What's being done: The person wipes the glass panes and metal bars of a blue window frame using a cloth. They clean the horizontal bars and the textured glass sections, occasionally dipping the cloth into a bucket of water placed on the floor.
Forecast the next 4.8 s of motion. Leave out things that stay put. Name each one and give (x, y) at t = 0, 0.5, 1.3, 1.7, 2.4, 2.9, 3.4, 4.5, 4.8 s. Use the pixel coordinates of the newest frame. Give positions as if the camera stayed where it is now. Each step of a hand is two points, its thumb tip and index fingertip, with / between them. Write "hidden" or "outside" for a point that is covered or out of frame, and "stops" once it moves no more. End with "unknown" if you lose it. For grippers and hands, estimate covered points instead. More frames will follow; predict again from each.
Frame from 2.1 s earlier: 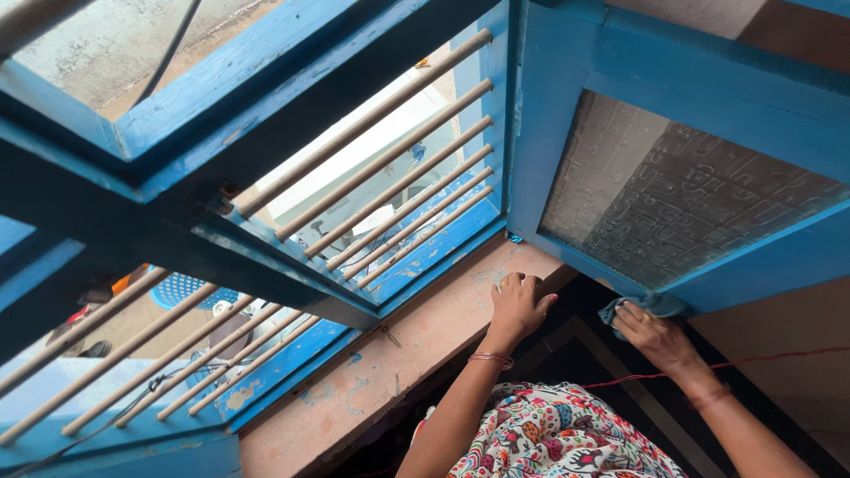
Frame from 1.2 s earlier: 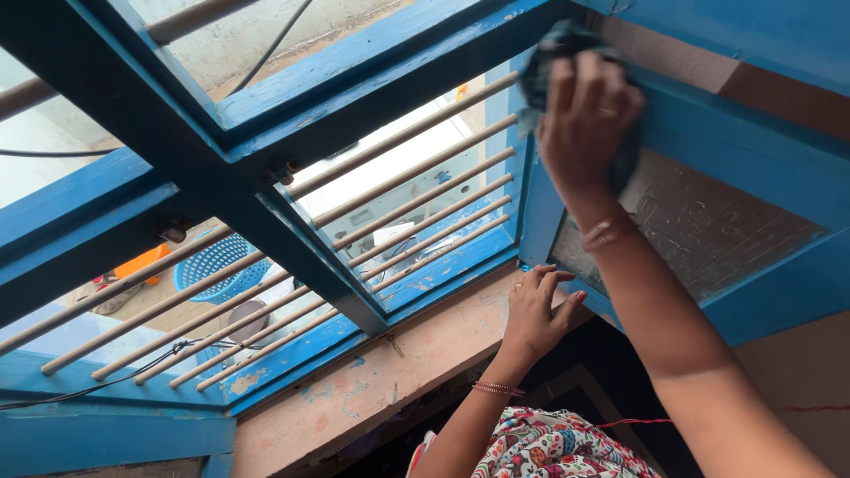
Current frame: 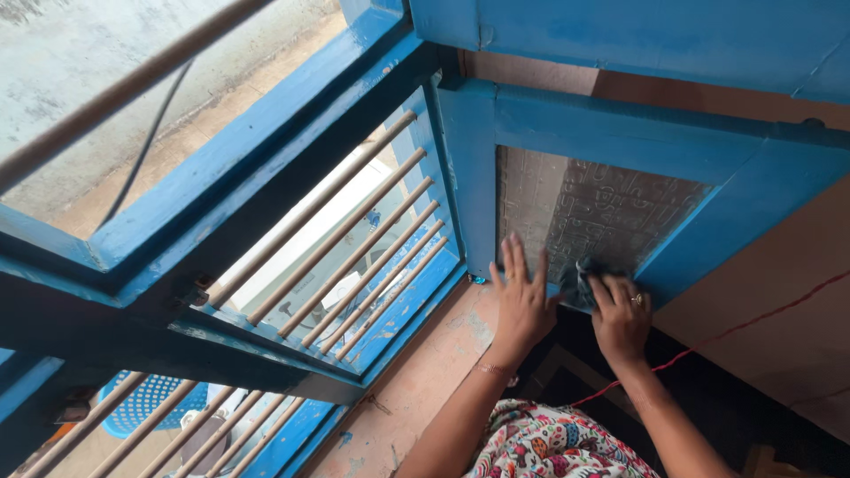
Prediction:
blue-grey cleaning cloth: (587, 283) (568, 311) (521, 314) (526, 302) (647, 205) (480, 159) (468, 227) (461, 207) (444, 141)
left hand: (566, 297)/(544, 245) (544, 305)/(547, 303) (480, 260)/(481, 265) (430, 252)/(436, 251) (468, 249)/(457, 232) (438, 214)/(400, 172) (378, 207)/(389, 165) (399, 184)/(394, 156) (384, 189)/(387, 158)
right hand: (598, 303)/(599, 279) (605, 290)/(597, 277) (562, 300)/(572, 287) (595, 304)/(601, 293) (665, 186)/(728, 152) (444, 186)/(437, 159) (471, 245)/(456, 222) (454, 222)/(440, 199) (447, 153)/(428, 121)

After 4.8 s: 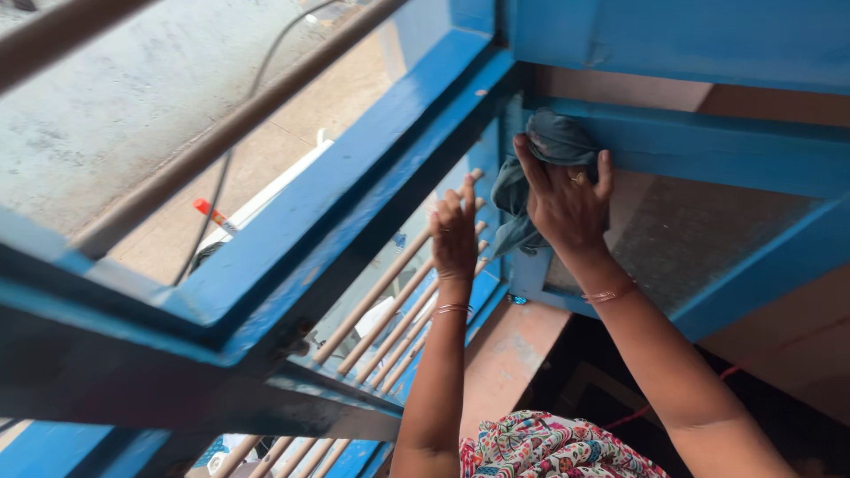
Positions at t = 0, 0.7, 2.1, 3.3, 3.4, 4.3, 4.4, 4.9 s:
blue-grey cleaning cloth: (542, 162) (724, 265) (590, 281) (575, 310) (597, 312) (803, 288) (739, 311) (699, 352)
left hand: (458, 211)/(465, 179) (512, 238)/(462, 189) (532, 248)/(470, 205) (519, 222)/(478, 200) (518, 220)/(480, 200) (531, 213)/(481, 205) (528, 214)/(481, 205) (515, 219)/(479, 213)
right hand: (541, 174)/(527, 141) (705, 266)/(748, 241) (588, 283)/(580, 266) (582, 321)/(557, 303) (605, 328)/(580, 307) (800, 300)/(813, 268) (735, 319)/(728, 289) (685, 373)/(659, 344)

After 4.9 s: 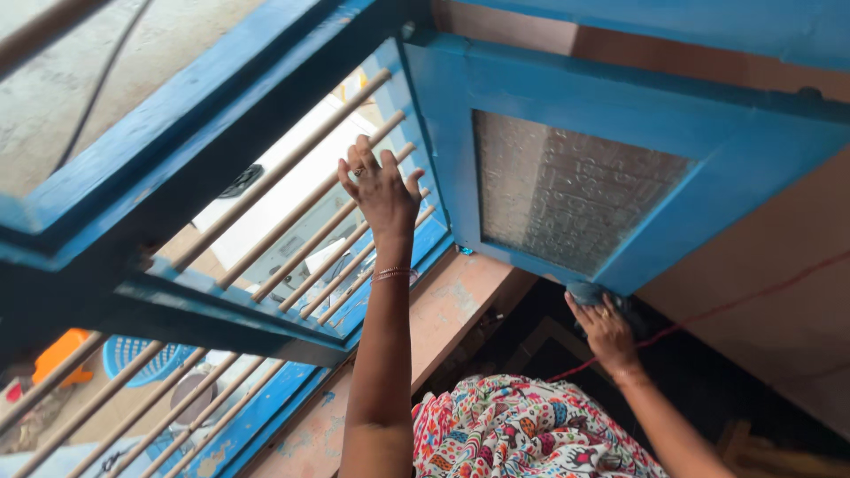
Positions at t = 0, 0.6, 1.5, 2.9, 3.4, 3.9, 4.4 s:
blue-grey cleaning cloth: (600, 300) (433, 231) (312, 252) (418, 230) (395, 208) (342, 238) (381, 257)
left hand: (423, 171)/(388, 164) (335, 265)/(309, 264) (301, 276)/(289, 276) (337, 263)/(294, 251) (356, 272)/(312, 242) (337, 274)/(309, 242) (357, 266)/(310, 241)
right hand: (588, 319)/(568, 292) (443, 221)/(426, 194) (309, 245)/(313, 242) (397, 241)/(394, 221) (404, 198)/(392, 177) (346, 256)/(324, 236) (370, 272)/(362, 245)

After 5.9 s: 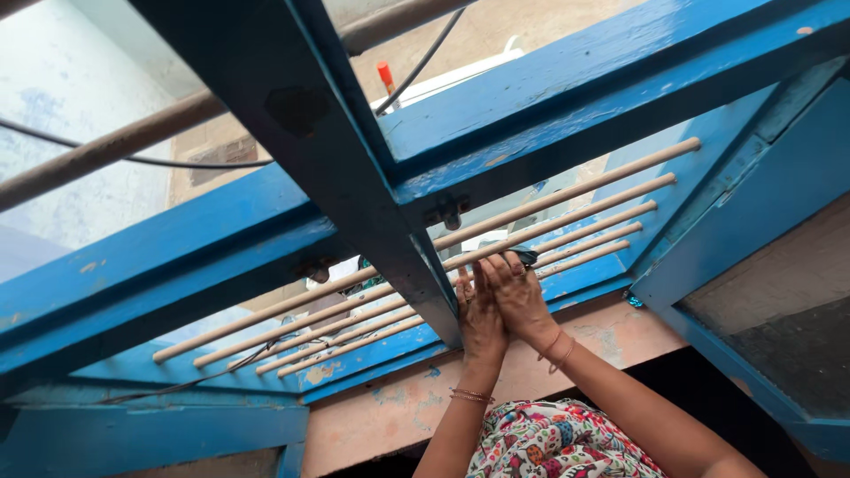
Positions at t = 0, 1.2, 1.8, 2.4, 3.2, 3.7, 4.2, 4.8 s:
blue-grey cleaning cloth: (523, 259) (622, 249) (597, 262) (511, 300) (500, 335) (578, 294) (523, 316) (508, 315)
left hand: (505, 296)/(489, 261) (466, 298)/(468, 269) (472, 313)/(478, 261) (485, 296)/(489, 261) (482, 296)/(486, 259) (476, 293)/(486, 256) (482, 287)/(486, 255) (480, 279)/(484, 254)
right hand: (500, 288)/(487, 261) (597, 270)/(597, 236) (595, 269)/(596, 246) (485, 318)/(480, 305) (506, 311)/(504, 290) (572, 286)/(567, 269) (528, 311)/(507, 295) (472, 334)/(467, 319)

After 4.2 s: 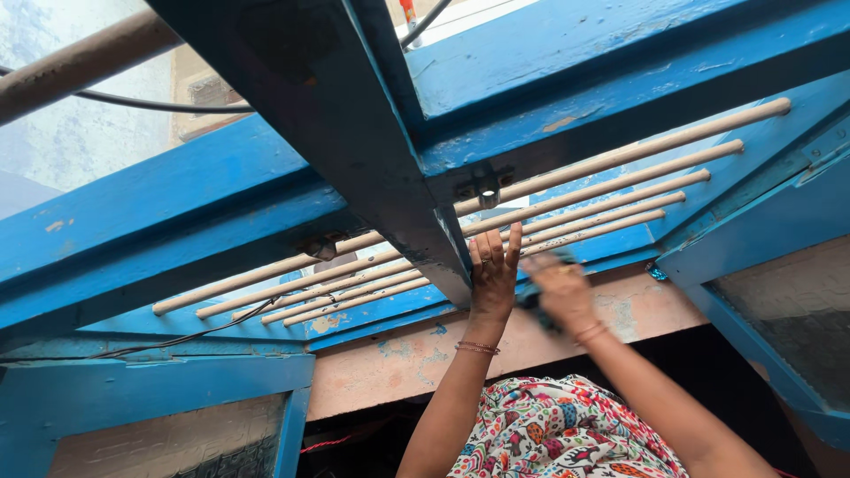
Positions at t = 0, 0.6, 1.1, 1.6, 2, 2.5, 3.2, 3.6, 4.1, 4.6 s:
blue-grey cleaning cloth: (545, 289) (527, 287) (575, 264) (522, 298) (603, 269) (532, 294) (596, 281) (574, 303) (848, 133) (820, 128)
left hand: (505, 258)/(515, 224) (504, 249)/(513, 223) (510, 248)/(516, 225) (510, 246)/(517, 226) (511, 244)/(522, 222) (506, 252)/(523, 227) (510, 262)/(520, 232) (524, 254)/(513, 225) (648, 234)/(650, 198) (612, 164)/(600, 152)
right hand: (550, 284)/(529, 266) (488, 304)/(483, 288) (602, 231)/(605, 207) (499, 274)/(501, 263) (612, 260)/(628, 237) (547, 299)/(534, 290) (602, 299)/(604, 279) (605, 304)/(598, 288) (805, 148)/outside (764, 78)/(772, 72)

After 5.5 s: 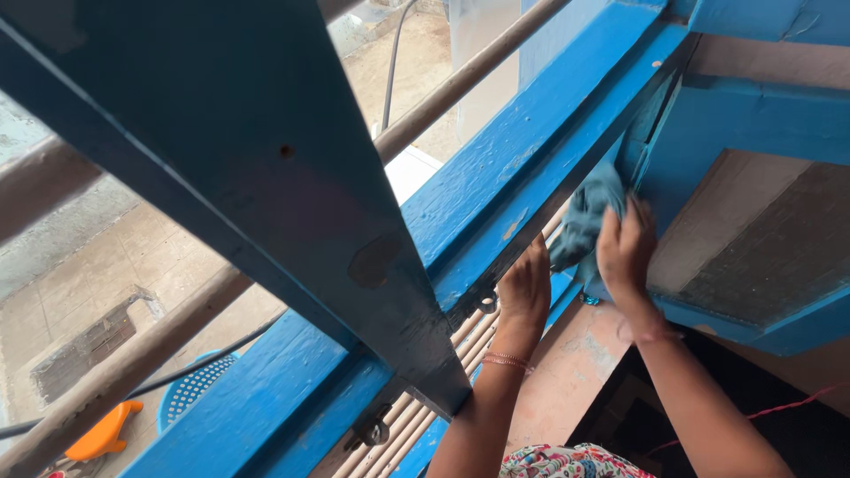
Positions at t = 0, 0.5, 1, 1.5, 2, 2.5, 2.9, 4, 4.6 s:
blue-grey cleaning cloth: (588, 223) (581, 234) (576, 239) (588, 239) (601, 238) (568, 233) (552, 238) (545, 238) (548, 260)
left hand: (525, 249)/(526, 244) (549, 303)/(535, 240) (590, 372)/(521, 306) (582, 329)/(506, 292) (514, 319)/(500, 288) (503, 305)/(489, 274) (518, 306)/(497, 275) (583, 327)/(546, 287) (524, 300)/(485, 305)
right hand: (613, 209)/(612, 201) (512, 254)/(517, 241) (567, 185)/(575, 198) (508, 269)/(527, 236) (562, 183)/(572, 176) (562, 205)/(575, 209) (503, 287)/(513, 274) (548, 185)/(559, 166) (532, 206)/(568, 156)

